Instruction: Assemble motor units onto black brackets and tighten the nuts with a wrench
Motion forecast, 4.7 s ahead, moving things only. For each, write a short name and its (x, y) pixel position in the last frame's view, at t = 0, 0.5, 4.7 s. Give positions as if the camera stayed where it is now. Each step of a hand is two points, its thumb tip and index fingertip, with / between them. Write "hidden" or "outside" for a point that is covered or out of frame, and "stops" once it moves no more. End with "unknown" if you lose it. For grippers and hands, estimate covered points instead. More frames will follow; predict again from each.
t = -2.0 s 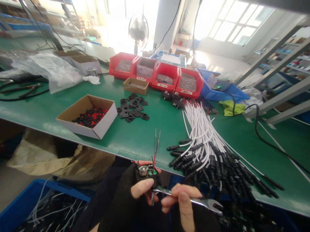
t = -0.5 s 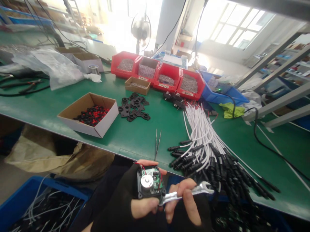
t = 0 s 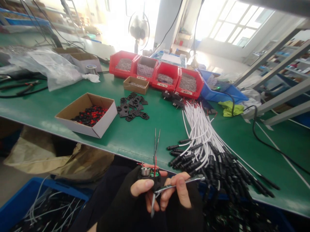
silver open-end wrench: (178, 184) (175, 181) outside
left hand: (154, 178)/(163, 176) (155, 176)/(165, 176) (156, 151)/(151, 160)
right hand: (181, 178)/(171, 186) (177, 174)/(168, 185) (265, 194)/(250, 189)

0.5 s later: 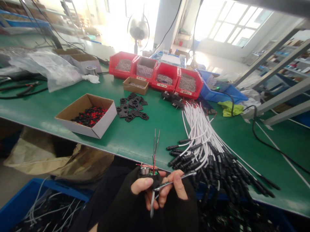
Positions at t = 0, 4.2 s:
silver open-end wrench: (174, 181) outside
left hand: (154, 176)/(165, 176) (156, 151)/(150, 160)
right hand: (177, 174)/(167, 186) (264, 194)/(249, 189)

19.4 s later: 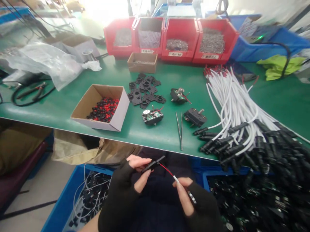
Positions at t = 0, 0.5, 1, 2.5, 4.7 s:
silver open-end wrench: (191, 197) (199, 207) (195, 202) (201, 192) outside
white cable with red leads: (176, 180) (181, 186) (178, 182) (178, 184) (232, 198)
flat black bracket: (154, 164) (161, 166) (156, 167) (174, 173) (191, 171)
left hand: (146, 169)/(151, 163) (152, 167)/(154, 166) (160, 172)/(157, 184) (164, 169)/(166, 182) (156, 119)/(148, 107)
right hand: (180, 182)/(172, 188) (186, 187)/(177, 193) (182, 182)/(173, 189) (190, 179)/(179, 177) (283, 192)/(268, 193)

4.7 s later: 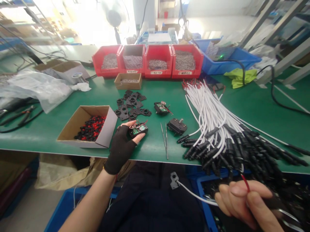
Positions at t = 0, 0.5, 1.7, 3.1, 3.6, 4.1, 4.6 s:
silver open-end wrench: (283, 215) outside (229, 202) (185, 219) (186, 221) (191, 222) (183, 202)
black motor unit with silver disc: (138, 130) (137, 130) (137, 151) (151, 170) (154, 169) (154, 172) (149, 172)
white cable with red leads: (208, 201) (221, 203) (187, 193) (172, 204) (172, 204) (171, 203) (169, 185)
flat black bracket: (174, 180) (180, 191) hidden hidden hidden hidden hidden
left hand: (142, 133)/(134, 122) (142, 133)/(134, 122) (131, 144)/(144, 141) (150, 162)/(156, 154) (155, 159)/(158, 149) (150, 155)/(162, 156) (143, 154)/(161, 151)
right hand: (244, 188)/(235, 191) (284, 186)/(267, 193) (196, 175)/(187, 178) (168, 191)/(162, 197) (168, 189)/(161, 194) (172, 195)/(164, 202) unknown

